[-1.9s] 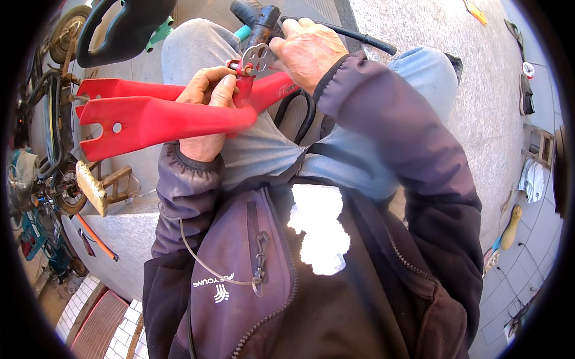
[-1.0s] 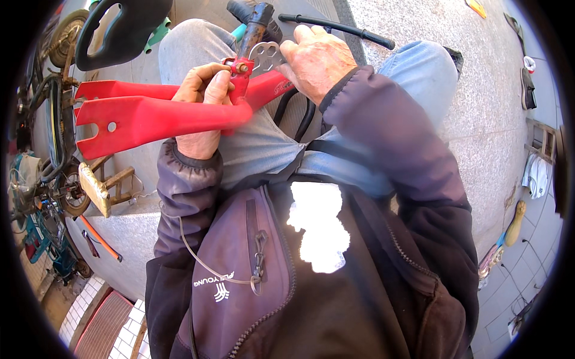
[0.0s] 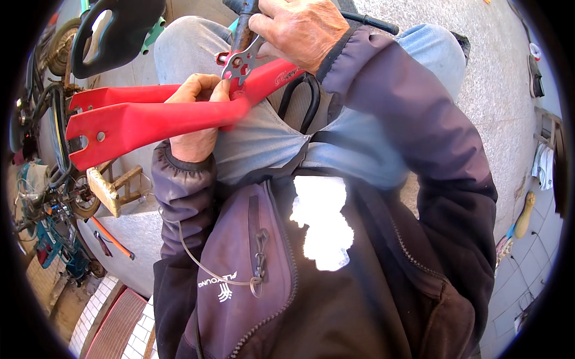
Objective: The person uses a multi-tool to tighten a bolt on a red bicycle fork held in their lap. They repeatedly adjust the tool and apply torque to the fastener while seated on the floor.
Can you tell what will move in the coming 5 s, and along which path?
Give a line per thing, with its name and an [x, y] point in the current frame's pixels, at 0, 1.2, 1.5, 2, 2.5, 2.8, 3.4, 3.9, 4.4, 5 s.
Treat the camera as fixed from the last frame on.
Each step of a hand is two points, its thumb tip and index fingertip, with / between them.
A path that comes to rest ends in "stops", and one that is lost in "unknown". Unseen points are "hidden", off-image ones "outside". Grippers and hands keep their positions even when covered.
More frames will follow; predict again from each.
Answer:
flat metal multi-hole wrench: [252, 52] [255, 54] [254, 65] [242, 63] [222, 62] [221, 62] [221, 67] [218, 63] [249, 50] [267, 51]
left hand: [227, 83]/[224, 85] [221, 73]/[218, 74] [209, 62]/[206, 63] [189, 67]/[191, 68] [186, 71]/[184, 69] [187, 76]/[179, 70] [199, 99]/[193, 93] [199, 82]/[191, 81] [213, 69]/[210, 71] [211, 52]/[230, 55]
right hand: [264, 37]/[266, 25] [264, 58]/[272, 34] [279, 56]/[278, 50] [279, 51]/[264, 48] [257, 47]/[247, 44] [252, 49]/[247, 42] [245, 42]/[244, 33] [283, 16]/[280, 17] [279, 39]/[276, 43] [246, 73]/[232, 15]

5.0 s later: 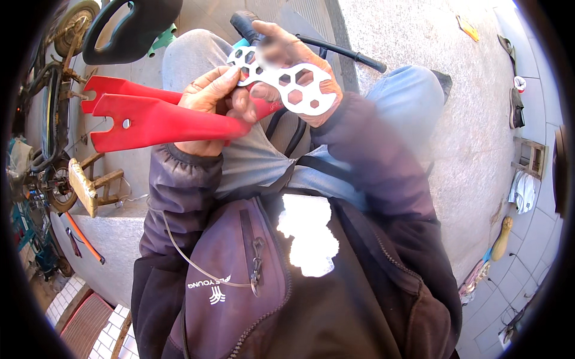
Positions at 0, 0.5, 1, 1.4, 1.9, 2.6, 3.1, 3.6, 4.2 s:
red bicycle frame with fork: [223, 127] [222, 129] [213, 93] [205, 69] [202, 66] [209, 74] stops
flat metal multi-hole wrench: [275, 78] [326, 19] [281, 30] [255, 31] [242, 42] [236, 38] stops
left hand: [225, 69]/[241, 75] [152, 135]/[203, 82] [159, 66]/[194, 60] [142, 47]/[183, 45] [152, 52]/[189, 48] [193, 55]/[196, 46] [192, 56]/[201, 48] [189, 53]/[201, 46] [188, 52]/[201, 46]
right hand: [254, 94]/[251, 40] [302, 30]/[301, 33] [283, 49]/[279, 45] [261, 39]/[262, 44] [248, 49]/[252, 52] [245, 36]/[250, 37] [242, 39]/[248, 37] [239, 38]/[245, 37] [237, 37]/[244, 42]

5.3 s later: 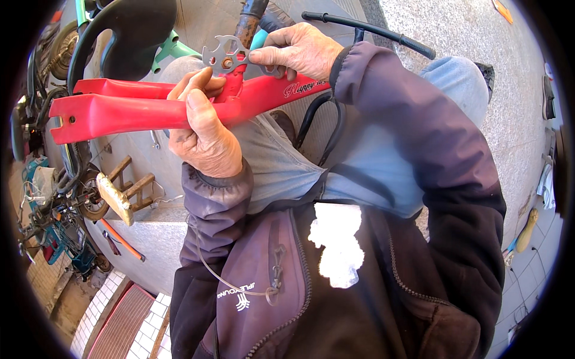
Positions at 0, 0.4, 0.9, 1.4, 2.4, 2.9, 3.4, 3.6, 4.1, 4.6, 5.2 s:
red bicycle frame with fork: [222, 112] [219, 111] [220, 112] [219, 112] [234, 115] stops
flat metal multi-hole wrench: [245, 57] [245, 56] [245, 56] [247, 55] [258, 56] [252, 59] [261, 50] [262, 48] [244, 44] [240, 41] [240, 41]
left hand: [189, 96]/[205, 72] [186, 94]/[201, 72] [185, 93]/[202, 71] [195, 92]/[211, 84] [210, 92]/[222, 84] [210, 94]/[222, 91] [217, 94]/[218, 79] [217, 96]/[217, 75] [213, 97]/[209, 80] stops
right hand: [251, 59]/[262, 66] [251, 59]/[259, 65] [249, 60]/[267, 66] [253, 59]/[269, 64] [266, 55]/[264, 61] [259, 60]/[265, 65] [272, 48]/[280, 56] [272, 42]/[284, 45] [254, 30]/[267, 24] [249, 23]/[266, 4] [253, 24]/[265, 0]

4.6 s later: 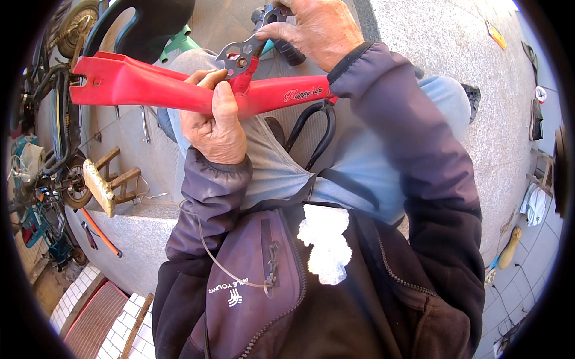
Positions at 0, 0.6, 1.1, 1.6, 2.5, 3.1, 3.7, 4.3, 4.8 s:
flat metal multi-hole wrench: [255, 42] [256, 42] [257, 38] [253, 41] [254, 41] [258, 47] [266, 48] [255, 60] [248, 56]
left hand: [223, 86]/[222, 72] [225, 84]/[222, 71] [224, 85]/[221, 71] [221, 85]/[222, 69] [221, 86]/[222, 68] [222, 85]/[223, 65] [213, 92]/[211, 64] [202, 96]/[207, 67] [212, 101]/[214, 75]
right hand: [266, 27]/[283, 13] [269, 29]/[284, 10] [273, 19]/[284, 9] [275, 18]/[283, 9] [275, 18]/[286, 6] [275, 32]/[285, 26] [302, 33]/[295, 35] [284, 39]/[280, 41] [270, 30]/[271, 30]

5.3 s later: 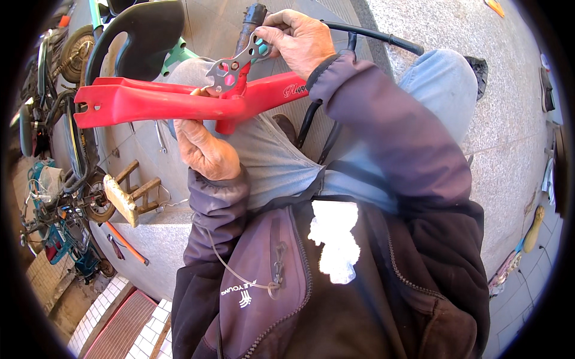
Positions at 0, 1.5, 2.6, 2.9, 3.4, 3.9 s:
red bicycle frame with fork: [225, 108] [226, 108] [238, 137] stops
flat metal multi-hole wrench: [241, 60] [243, 60] [280, 56] [274, 55] [278, 61] [259, 65]
left hand: [182, 120]/[195, 90] [211, 88]/[209, 83] [213, 146]/[217, 104] [214, 144]/[218, 103] [212, 140]/[216, 102] [203, 158]/[222, 106]
right hand: [258, 32]/[262, 30] [261, 62]/[269, 29] [302, 51]/[313, 54] [293, 52]/[307, 52] [289, 62]/[296, 65] [269, 60]/[280, 53]

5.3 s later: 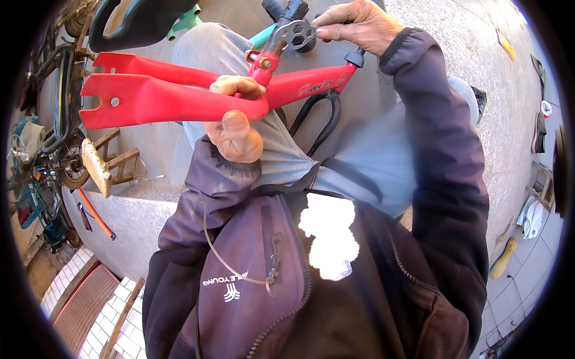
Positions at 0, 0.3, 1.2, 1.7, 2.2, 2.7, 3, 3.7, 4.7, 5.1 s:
red bicycle frame with fork: [241, 107] [241, 107] [242, 106] [241, 106] [235, 96] [228, 95] [232, 97] [231, 98] [234, 98] [235, 102]
flat metal multi-hole wrench: [304, 34] [285, 45] [280, 47] [277, 48] [283, 45] [297, 45] [301, 34] [278, 38] [270, 33] [268, 35]
left hand: [234, 117]/[251, 84] [232, 117]/[249, 84] [224, 118]/[246, 85] [231, 117]/[249, 89] [231, 104]/[250, 85] [235, 108]/[254, 89] [233, 107]/[252, 89] [238, 103]/[254, 92] [240, 101]/[252, 95] [261, 89]/[252, 93]
right hand: [319, 36]/[310, 31] [306, 45]/[296, 38] [296, 47]/[289, 43] [288, 50]/[292, 43] [290, 48]/[298, 56] [305, 66]/[310, 60] [312, 45]/[314, 41] [298, 35]/[289, 29] [282, 29]/[292, 12] [280, 33]/[290, 18]

